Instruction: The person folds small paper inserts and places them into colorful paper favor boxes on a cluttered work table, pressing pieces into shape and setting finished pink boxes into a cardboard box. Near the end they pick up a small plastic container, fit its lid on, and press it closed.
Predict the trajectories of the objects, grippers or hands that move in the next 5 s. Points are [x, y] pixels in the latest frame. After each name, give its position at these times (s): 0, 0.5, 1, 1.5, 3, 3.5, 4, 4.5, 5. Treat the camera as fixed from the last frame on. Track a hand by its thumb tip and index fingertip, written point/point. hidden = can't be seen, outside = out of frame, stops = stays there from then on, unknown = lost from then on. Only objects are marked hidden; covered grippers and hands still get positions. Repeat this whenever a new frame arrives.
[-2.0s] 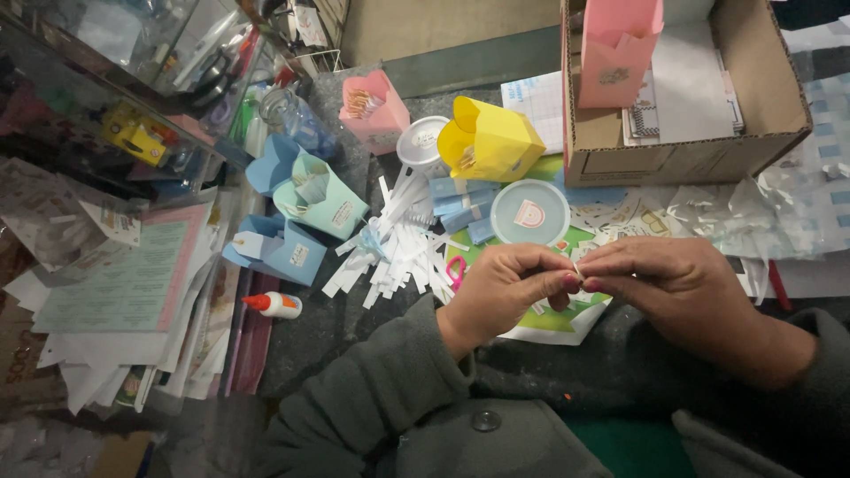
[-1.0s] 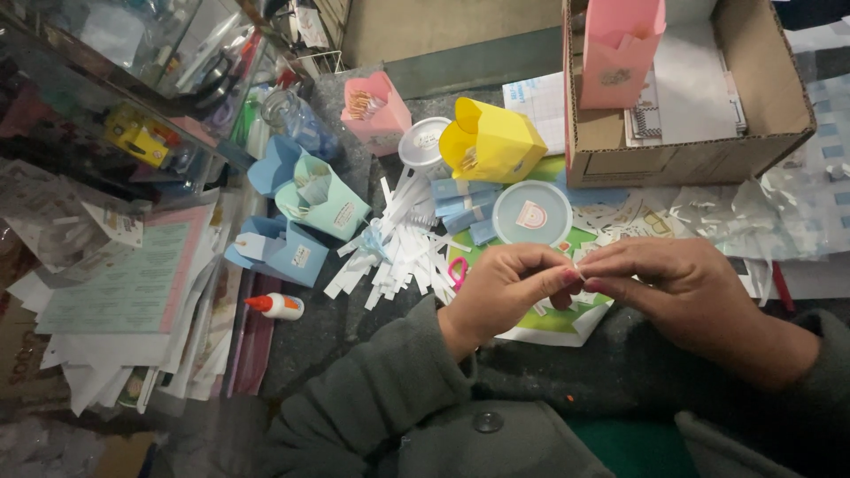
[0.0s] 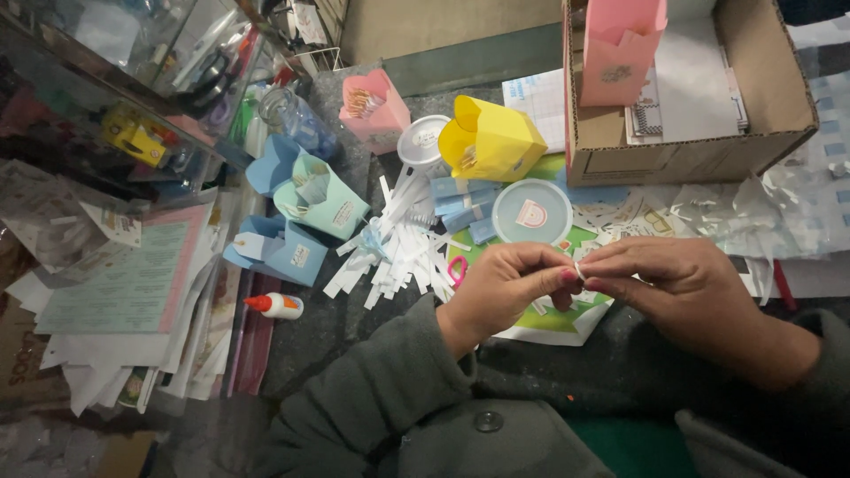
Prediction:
small clear plastic container with lid: [533, 215] [533, 215] [533, 215] [533, 215] [533, 215] [533, 215] [530, 211] [550, 220] [556, 224]
small sticker: [579, 271] [579, 273] [574, 273] [579, 274] [591, 291] [600, 261] [609, 234] [616, 234] [610, 221]
left hand: [566, 276]/[578, 279] [566, 276]/[578, 278] [568, 280]/[570, 276] [573, 290]/[576, 282] [577, 289]/[577, 296] [561, 265]/[547, 237] [546, 246]/[521, 187] [534, 253]/[545, 188] [540, 260]/[549, 192]
right hand: [602, 289]/[586, 272] [602, 292]/[585, 273] [595, 297]/[583, 273] [597, 295]/[588, 275] [626, 334]/[595, 305] [628, 284]/[631, 266] [641, 243]/[622, 244] [660, 247]/[629, 231] [655, 250]/[625, 228]

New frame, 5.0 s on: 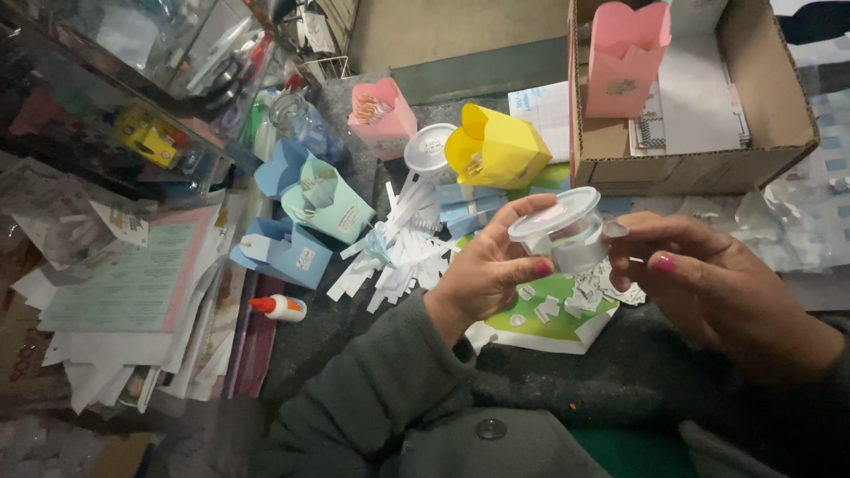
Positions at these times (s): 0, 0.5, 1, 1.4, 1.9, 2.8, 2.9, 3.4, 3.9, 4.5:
small clear plastic container with lid: [560, 231] [553, 236] [555, 242] [553, 240] [553, 239] [555, 258] [554, 257] [570, 256] [569, 268] [573, 270]
small sticker: [614, 230] [605, 244] [653, 262] [632, 260] [603, 257] [626, 281] [630, 278] [633, 275] [622, 277] [619, 271]
left hand: [544, 266]/[553, 200] [540, 275]/[551, 202] [537, 286]/[534, 179] [537, 279]/[538, 187] [525, 268]/[548, 194] [541, 294]/[584, 234] [535, 291]/[580, 231] [565, 312]/[582, 216] [567, 319]/[580, 221] [573, 318]/[583, 222]
right hand: [658, 259]/[628, 236] [655, 277]/[621, 250] [674, 263]/[670, 264] [660, 264]/[646, 263] [655, 284]/[613, 263] [650, 281]/[641, 278] [657, 279]/[648, 278] [657, 269]/[642, 279] [648, 266]/[637, 281] [636, 267]/[633, 273]

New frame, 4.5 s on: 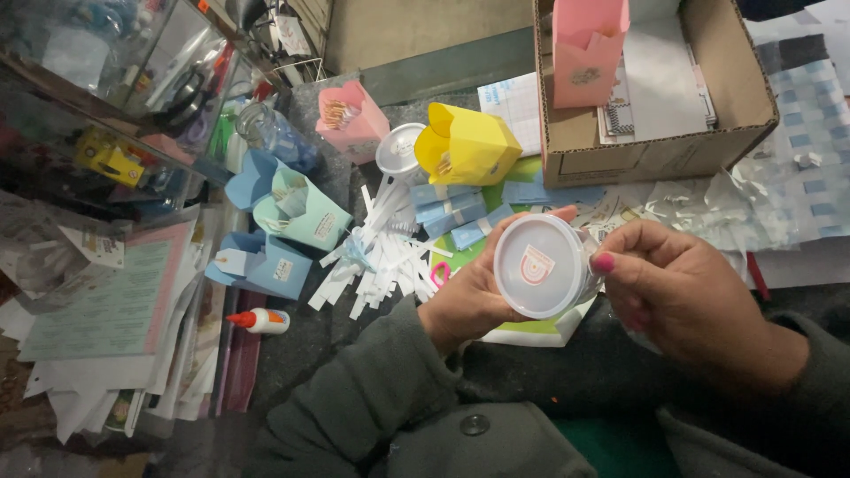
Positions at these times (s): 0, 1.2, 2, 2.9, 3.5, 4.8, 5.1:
small clear plastic container with lid: [543, 266] [537, 256] [536, 250] [541, 249] [543, 250] [528, 245] [521, 244]
small sticker: [591, 263] [583, 257] [584, 255] [584, 257] [583, 261] [563, 255] [559, 252]
left hand: [545, 314]/[551, 217] [537, 312]/[551, 212] [533, 301]/[540, 213] [530, 294]/[550, 218] [533, 293]/[561, 224] [504, 272]/[550, 225] [497, 273]/[548, 228]
right hand: [607, 258]/[605, 264] [606, 275]/[593, 255] [598, 282]/[587, 244] [599, 269]/[594, 253] [596, 266]/[592, 258] [581, 308]/[559, 251] [584, 304]/[562, 250]

